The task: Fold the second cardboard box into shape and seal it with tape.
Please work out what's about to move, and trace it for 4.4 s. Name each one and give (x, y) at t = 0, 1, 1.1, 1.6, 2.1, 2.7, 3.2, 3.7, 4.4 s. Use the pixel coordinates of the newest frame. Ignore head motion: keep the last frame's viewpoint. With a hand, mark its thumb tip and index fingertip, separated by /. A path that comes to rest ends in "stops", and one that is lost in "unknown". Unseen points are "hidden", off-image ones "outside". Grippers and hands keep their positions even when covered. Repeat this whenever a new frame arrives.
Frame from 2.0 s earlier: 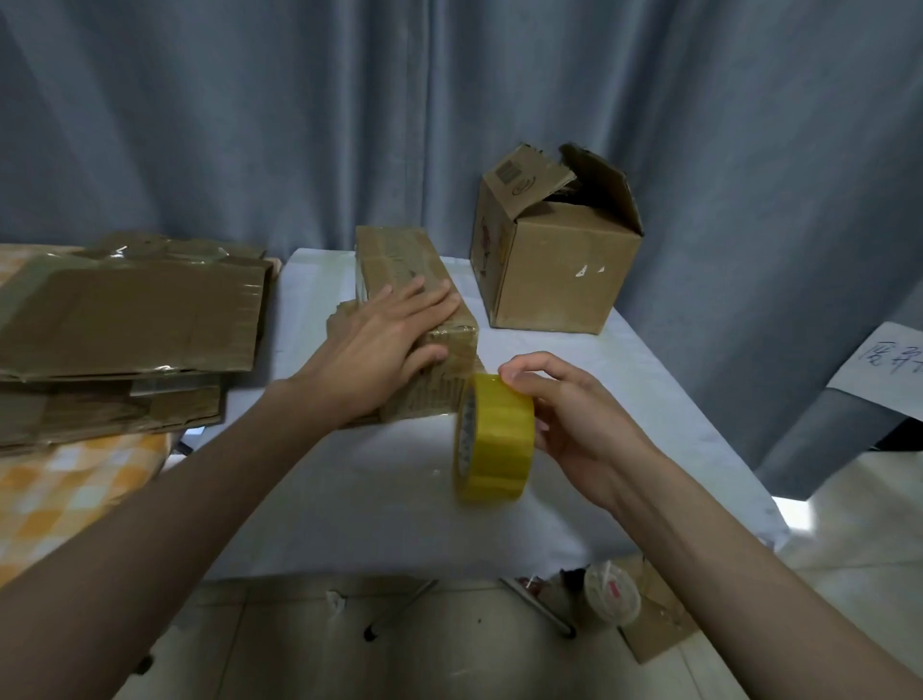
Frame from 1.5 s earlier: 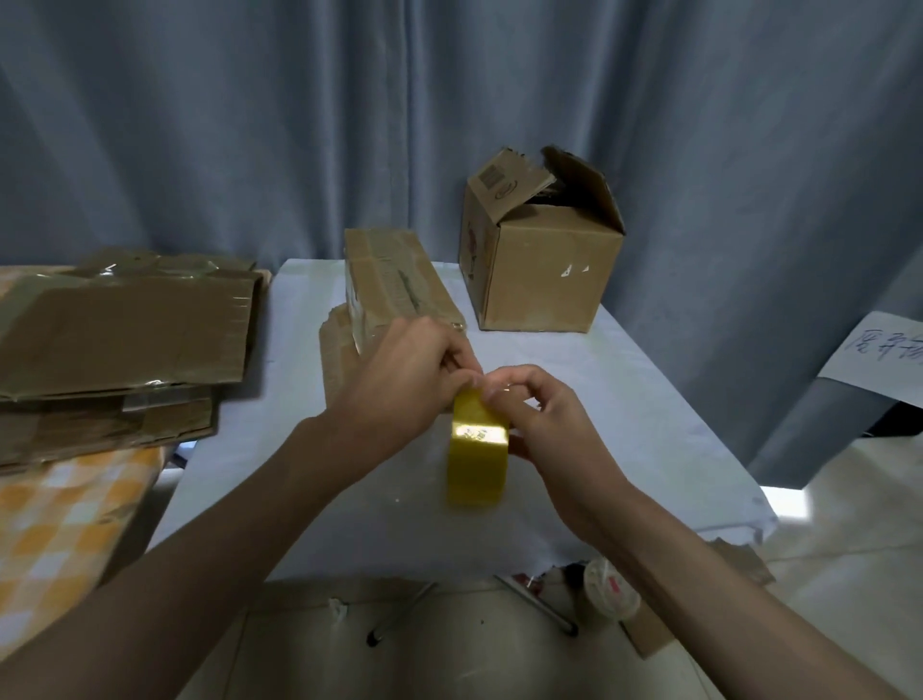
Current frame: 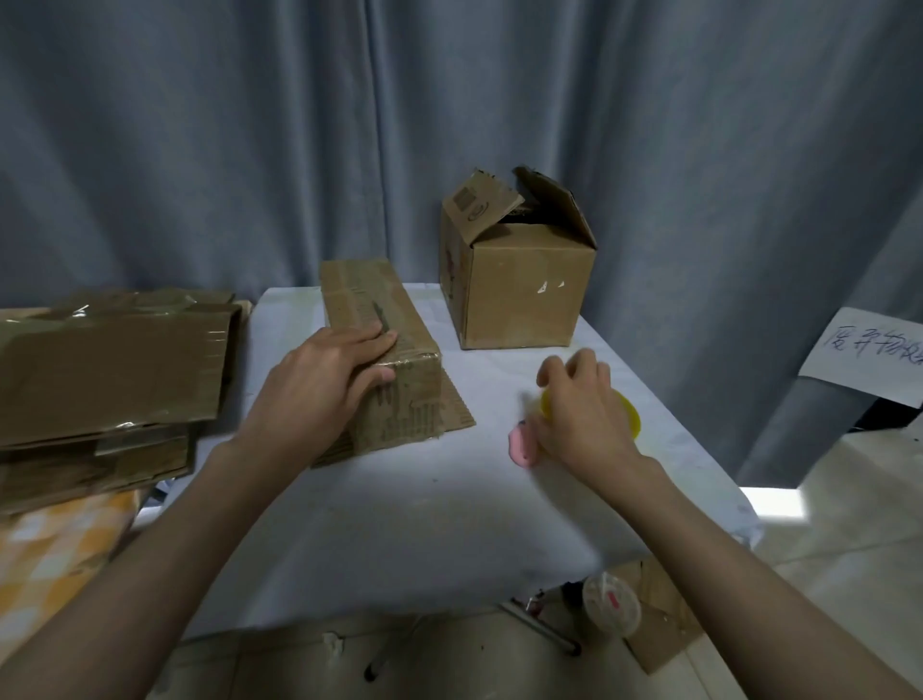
long cardboard box with white label: (384, 354) (388, 391) (388, 390) (386, 401) (369, 396) (368, 404) stops
yellow tape roll: (594, 416) (591, 419) (591, 419) (591, 419) (578, 425) (610, 409) (645, 445) (637, 447) (574, 427)
left hand: (392, 366)/(395, 327) (365, 321)/(349, 291) (358, 319)/(343, 293) (341, 332)/(305, 311) (316, 330)/(271, 302) (526, 336)/(550, 317) (541, 344)/(556, 349) (474, 308)/(480, 299) (463, 266)/(475, 271)
right hand: (536, 413)/(546, 385) (456, 361)/(496, 369) (456, 360)/(494, 369) (492, 342)/(502, 337) (542, 439)/(567, 414) (581, 426)/(577, 412) (589, 437)/(577, 422) (576, 344)/(561, 396) (518, 384)/(508, 394)

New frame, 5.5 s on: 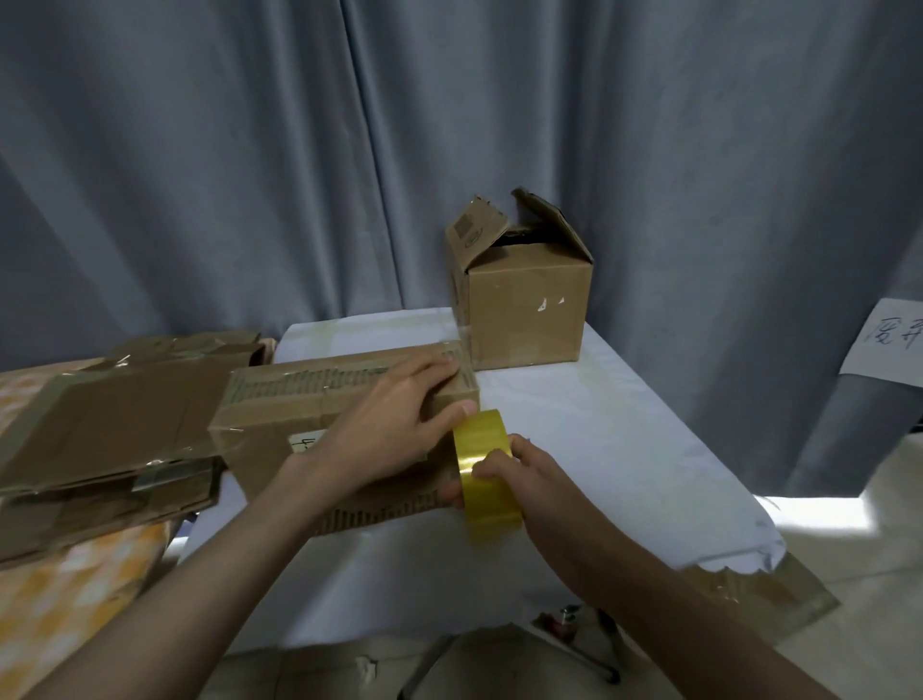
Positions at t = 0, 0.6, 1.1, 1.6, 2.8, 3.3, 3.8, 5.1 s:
yellow tape roll: (485, 471) (489, 473) (485, 474) (483, 475) (483, 475) (476, 478) (495, 494) (493, 442)
small pink cutter: hidden hidden (507, 387) (482, 404) (550, 484) stops
left hand: (475, 402)/(460, 355) (487, 413)/(462, 358) (495, 437)/(460, 356) (495, 435)/(462, 358) (497, 439)/(462, 358) (478, 396)/(462, 364) (480, 391)/(457, 374) (468, 355)/(471, 368)
right hand: (472, 457)/(475, 451) (519, 466)/(515, 455) (514, 384)/(500, 378) (495, 403)/(482, 395) (474, 411)/(477, 422) (477, 419)/(477, 422) (510, 433)/(507, 435) (506, 385)/(511, 375)

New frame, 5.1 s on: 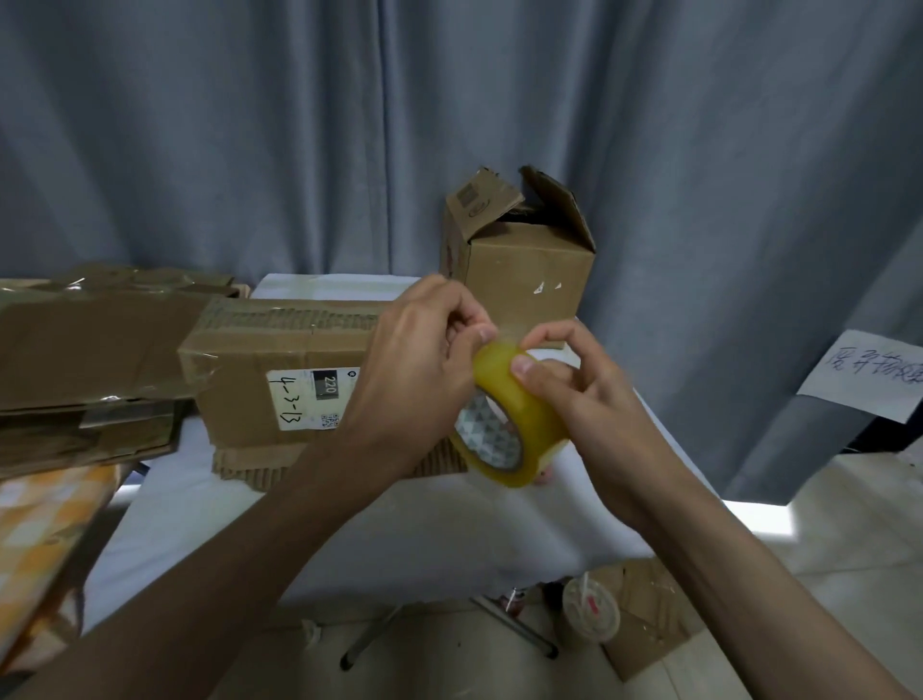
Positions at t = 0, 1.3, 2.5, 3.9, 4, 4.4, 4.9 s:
long cardboard box with white label: (320, 382) (326, 393) (319, 413) (319, 417) (319, 417) (315, 411) (317, 408)
yellow tape roll: (506, 413) (599, 426) stops
left hand: (480, 323)/(482, 336) (436, 377)/(467, 343) (466, 416)/(459, 397) (476, 454)/(475, 412) (479, 443)/(467, 415) (474, 410)/(470, 346) (303, 315)/(267, 304)
right hand: (516, 358)/(522, 349) (551, 416)/(560, 390) (468, 339)/(464, 348) (486, 361)/(472, 357) (489, 346)/(467, 359) (476, 340)/(469, 354) (387, 411)/(440, 370)

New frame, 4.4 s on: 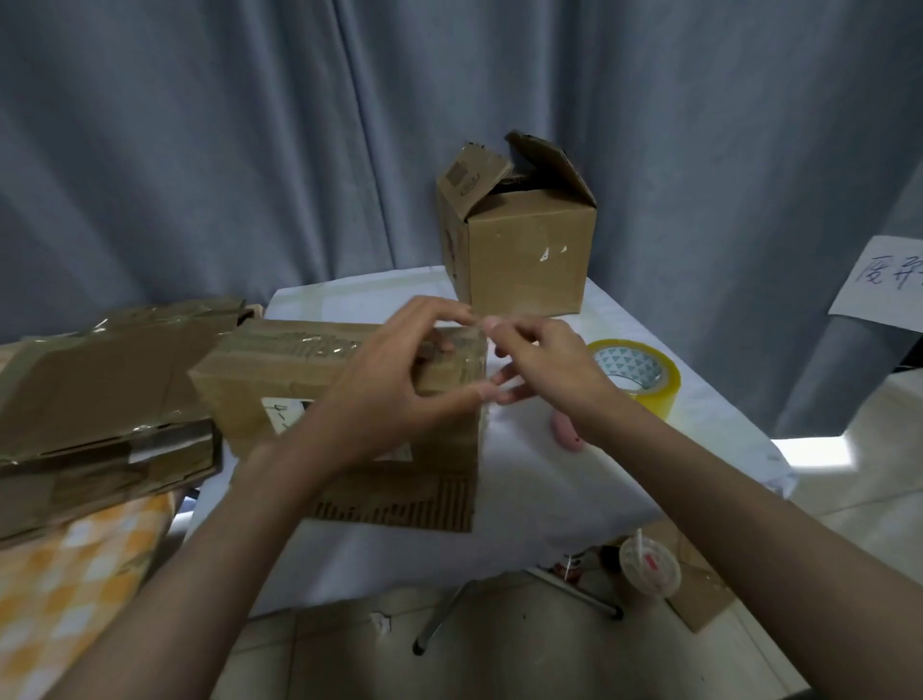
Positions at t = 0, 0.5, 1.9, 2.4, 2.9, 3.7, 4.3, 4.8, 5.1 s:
long cardboard box with white label: (340, 411) (344, 408) (379, 397) (372, 383) (372, 383) (372, 383) (372, 383) (372, 383) (372, 374)
yellow tape roll: (630, 381) (630, 381) (616, 382) (554, 341) (506, 382) (540, 402) (526, 392) (507, 433) (503, 437)
left hand: (496, 385)/(482, 322) (314, 321)/(280, 317) (387, 412)/(370, 319) (439, 330)/(443, 279) (458, 333)/(458, 329) (322, 306)/(323, 320) (285, 391)/(280, 400) (287, 384)/(255, 392) (497, 409)/(420, 360)
right hand: (488, 316)/(483, 332) (411, 400)/(457, 352) (593, 418)/(607, 389) (557, 378)/(557, 360) (512, 417)/(506, 388) (498, 314)/(517, 366) (443, 335)/(499, 358) (444, 370)/(493, 387) (458, 370)/(479, 407)

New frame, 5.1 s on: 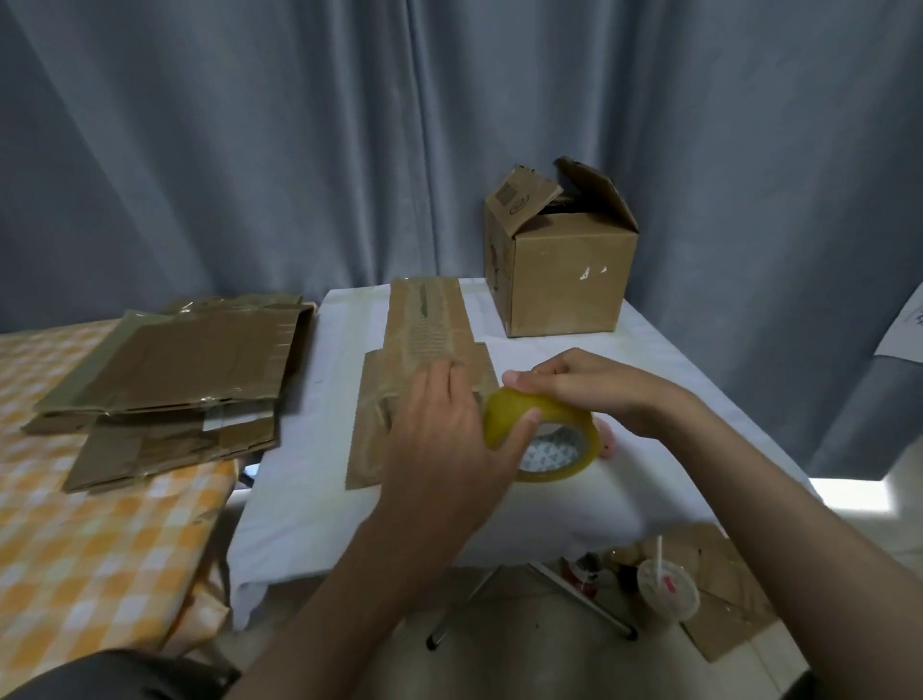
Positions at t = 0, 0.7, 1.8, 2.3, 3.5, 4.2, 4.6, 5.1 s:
yellow tape roll: (542, 432) (530, 422) (524, 420) (522, 421) (546, 444) (580, 397) (563, 406) (541, 351)
small pink cutter: (604, 439) (581, 397) (497, 357) (588, 428) stops
left hand: (539, 405)/(469, 359) (512, 387)/(449, 364) (511, 387)/(450, 368) (513, 388)/(448, 368) (534, 377)/(513, 369) (532, 341)/(534, 345) (520, 339)/(516, 329) (406, 337)/(388, 317)
right hand: (502, 370)/(517, 408) (581, 404)/(587, 399) (498, 356)/(490, 354) (570, 401)/(552, 400) (524, 387)/(519, 383) (545, 374)/(552, 351) (547, 374)/(553, 353) (542, 373)/(534, 340)

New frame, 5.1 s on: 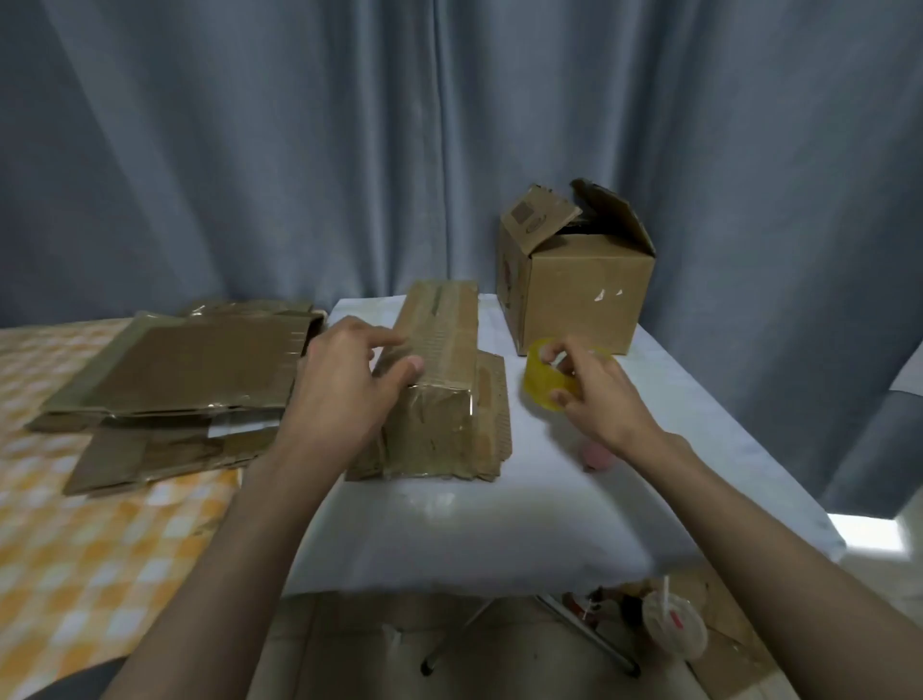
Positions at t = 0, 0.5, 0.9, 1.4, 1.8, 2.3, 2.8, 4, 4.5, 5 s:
long cardboard box with white label: (436, 375) (428, 379) (440, 383) (439, 382) (440, 379) (442, 379) (440, 379) (414, 346) (382, 308) (400, 322)
left hand: (423, 353)/(405, 332) (387, 359)/(381, 358) (391, 380)/(390, 378) (414, 392)/(391, 387) (449, 408)/(429, 375) (416, 375)/(430, 368) (414, 402)/(411, 386) (467, 396)/(463, 366) (265, 252)/(215, 224) (338, 362)/(270, 301)
right hand: (556, 394)/(549, 361) (487, 344)/(487, 352) (493, 360)/(495, 366) (486, 396)/(493, 374) (487, 398)/(491, 391) (489, 407)/(501, 393) (472, 415)/(498, 394) (472, 362)/(492, 395) (502, 366)/(514, 367) (496, 394)/(480, 376)

